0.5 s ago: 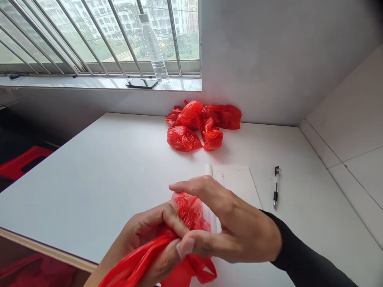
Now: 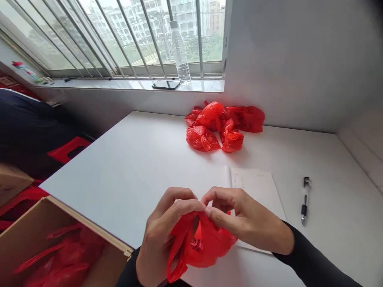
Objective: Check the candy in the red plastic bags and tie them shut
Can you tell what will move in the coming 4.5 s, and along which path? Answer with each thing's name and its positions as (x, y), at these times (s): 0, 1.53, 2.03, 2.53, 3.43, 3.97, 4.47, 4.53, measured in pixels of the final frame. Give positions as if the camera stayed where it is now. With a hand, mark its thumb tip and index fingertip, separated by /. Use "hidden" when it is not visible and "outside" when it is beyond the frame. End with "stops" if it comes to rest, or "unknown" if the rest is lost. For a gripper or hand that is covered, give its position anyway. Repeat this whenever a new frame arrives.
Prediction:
red plastic bag of candy: (200, 239) (176, 220) outside hidden hidden hidden hidden hidden
red plastic bag of candy: (202, 139) (202, 139) (202, 139) (202, 139) (198, 182) (194, 203) (195, 202) (191, 198)
left hand: (199, 215)/(208, 206) (160, 218)/(161, 218) outside (121, 181)/(115, 173) (193, 183)/(192, 175) (167, 192)/(169, 189) (173, 187)/(171, 187) (162, 184)/(160, 183)
right hand: (206, 208)/(202, 214) (219, 191)/(217, 181) unknown

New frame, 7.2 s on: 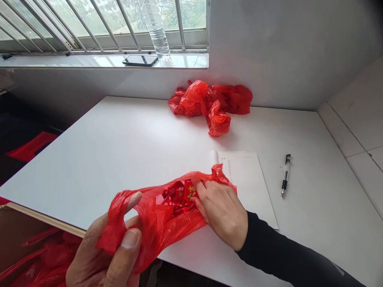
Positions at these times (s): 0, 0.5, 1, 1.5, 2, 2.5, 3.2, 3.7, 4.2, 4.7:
red plastic bag of candy: (171, 211) (175, 213) (174, 212) (165, 213) (158, 215) (158, 214) (159, 214) (170, 216) stops
right hand: (201, 196)/(199, 196) (187, 196)/(188, 204) (188, 186)/(186, 187) (185, 190)/(185, 185) (181, 194)/(185, 187) (181, 195)/(185, 189) (182, 193)/(186, 187) (198, 208)/(194, 206) (193, 199)/(190, 200) (195, 198)/(188, 197)

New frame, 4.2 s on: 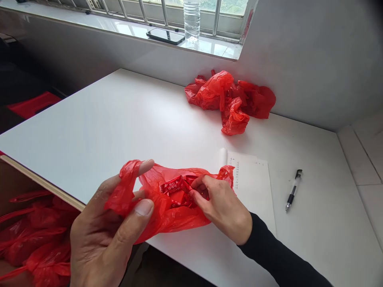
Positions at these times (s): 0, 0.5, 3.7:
right hand: (196, 191)/(193, 192) (199, 191)/(192, 188) (207, 189)/(185, 186)

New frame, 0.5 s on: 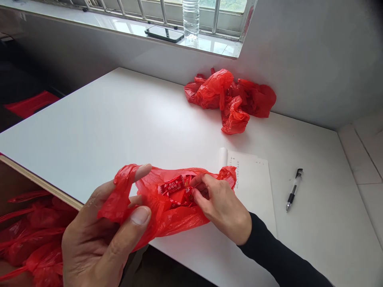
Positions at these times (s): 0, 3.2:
right hand: (198, 191)/(191, 188) (206, 189)/(185, 187)

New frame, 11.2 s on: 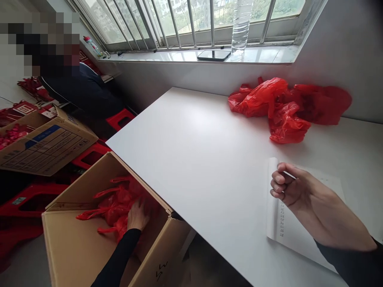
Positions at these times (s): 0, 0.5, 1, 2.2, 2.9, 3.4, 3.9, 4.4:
red plastic bag of candy: (264, 96) (264, 96) (264, 96) (265, 87) (225, 154) (232, 179) (235, 166) (259, 165)
right hand: (287, 166)/(282, 174) (296, 155)/(287, 165) (324, 145)/(306, 160) (375, 137)/(340, 154) (297, 165)/(279, 157) (278, 175)/(271, 173) (286, 171)/(286, 171) (296, 163)/(293, 171)

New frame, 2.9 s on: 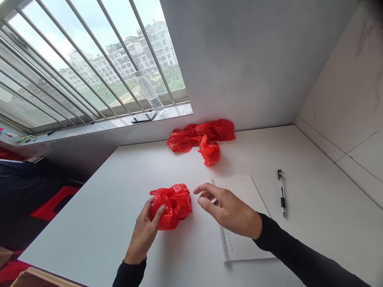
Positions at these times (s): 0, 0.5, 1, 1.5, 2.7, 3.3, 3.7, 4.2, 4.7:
red plastic bag of candy: (171, 206) (173, 234) (175, 218) (191, 207) (184, 203) (187, 217) (182, 216) (183, 211) (184, 209)
left hand: (166, 202)/(164, 194) (154, 223)/(157, 227) (135, 222)/(142, 218) (166, 206)/(166, 202) (146, 205)/(135, 202) (170, 221)/(156, 216) (168, 233)/(152, 215) (155, 223)/(139, 214) (149, 228)/(144, 212)
right hand: (201, 201)/(194, 198) (203, 210)/(199, 211) (205, 205)/(204, 205) (205, 198)/(205, 204) (214, 203)/(216, 198) (212, 221)/(202, 210) (208, 203)/(203, 203) (210, 203)/(205, 201) (217, 226)/(218, 228)

